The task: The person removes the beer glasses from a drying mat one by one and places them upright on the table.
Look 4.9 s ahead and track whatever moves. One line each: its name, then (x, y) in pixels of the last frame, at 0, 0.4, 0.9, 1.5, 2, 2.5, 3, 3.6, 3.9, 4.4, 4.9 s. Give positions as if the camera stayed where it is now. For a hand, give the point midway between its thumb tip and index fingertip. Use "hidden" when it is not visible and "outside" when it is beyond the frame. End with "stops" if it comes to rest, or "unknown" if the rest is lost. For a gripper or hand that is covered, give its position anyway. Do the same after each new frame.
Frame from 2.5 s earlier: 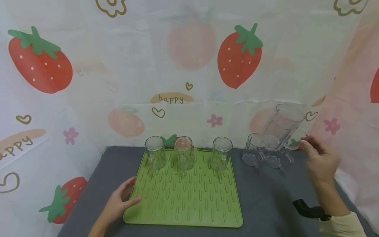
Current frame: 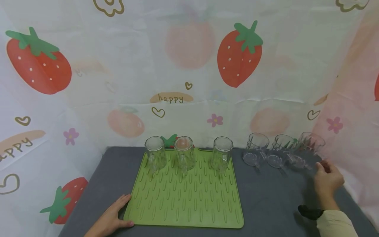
right hand: (308, 159) (306, 160) (302, 161) (304, 162) (305, 153) (276, 147) (237, 152) (220, 159) stops

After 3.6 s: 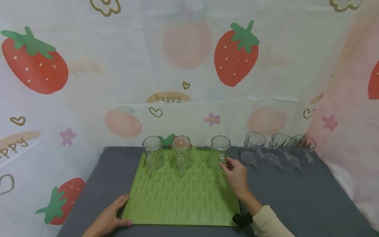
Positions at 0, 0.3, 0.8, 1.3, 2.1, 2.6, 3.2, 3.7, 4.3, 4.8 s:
right hand: (217, 158) (215, 158) (216, 159) (217, 159) (223, 158) (221, 160) (221, 162) (222, 162) (226, 159) (226, 157)

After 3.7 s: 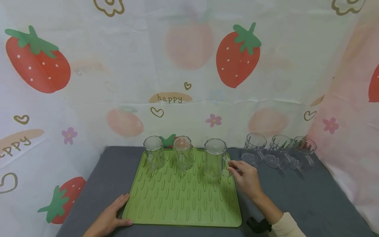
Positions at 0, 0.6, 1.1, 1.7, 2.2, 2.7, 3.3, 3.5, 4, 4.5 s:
clear beer mug with handle: (214, 159) (215, 154) (215, 151) (208, 154) (209, 155) (209, 156) (206, 156) (205, 157) (201, 160) (200, 161)
right hand: (223, 163) (227, 159) (227, 158) (224, 162) (224, 164) (225, 166) (223, 165) (222, 166) (218, 169) (216, 170)

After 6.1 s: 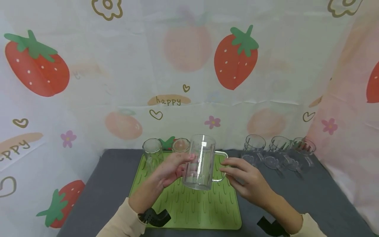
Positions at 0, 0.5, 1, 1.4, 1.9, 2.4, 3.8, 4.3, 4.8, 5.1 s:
clear beer mug with handle: (200, 162) (197, 165) (197, 170) (198, 172) (198, 172) (198, 174) (224, 162) (241, 163) (251, 168) (255, 172)
left hand: (194, 154) (190, 154) (190, 159) (189, 162) (191, 163) (192, 164) (173, 161) (154, 168) (141, 177) (137, 180)
right hand: (219, 169) (223, 162) (220, 163) (218, 163) (217, 165) (217, 166) (241, 165) (256, 169) (264, 174) (267, 178)

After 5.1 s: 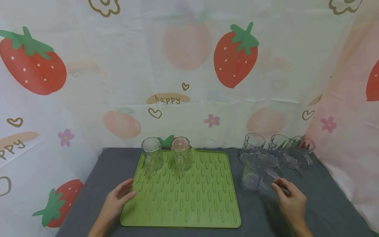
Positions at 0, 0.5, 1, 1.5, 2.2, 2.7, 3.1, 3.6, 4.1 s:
clear beer mug with handle: (255, 171) (260, 176) stops
left hand: (136, 179) (134, 179) (134, 187) (133, 195) (133, 202) stops
right hand: (267, 177) (270, 181) (266, 186) (264, 187) (264, 185) (269, 180) (268, 168) (248, 163) (224, 161)

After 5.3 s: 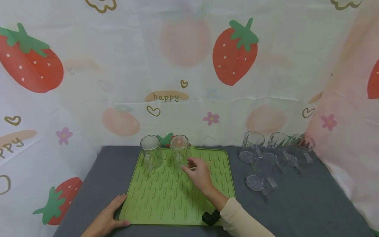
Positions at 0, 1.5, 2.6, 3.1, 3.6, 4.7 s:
clear beer mug with handle: (181, 152) (182, 152) (187, 150) (188, 153) (190, 154) (204, 153)
right hand: (182, 159) (177, 160) (191, 154) (194, 154) (198, 155) (215, 155)

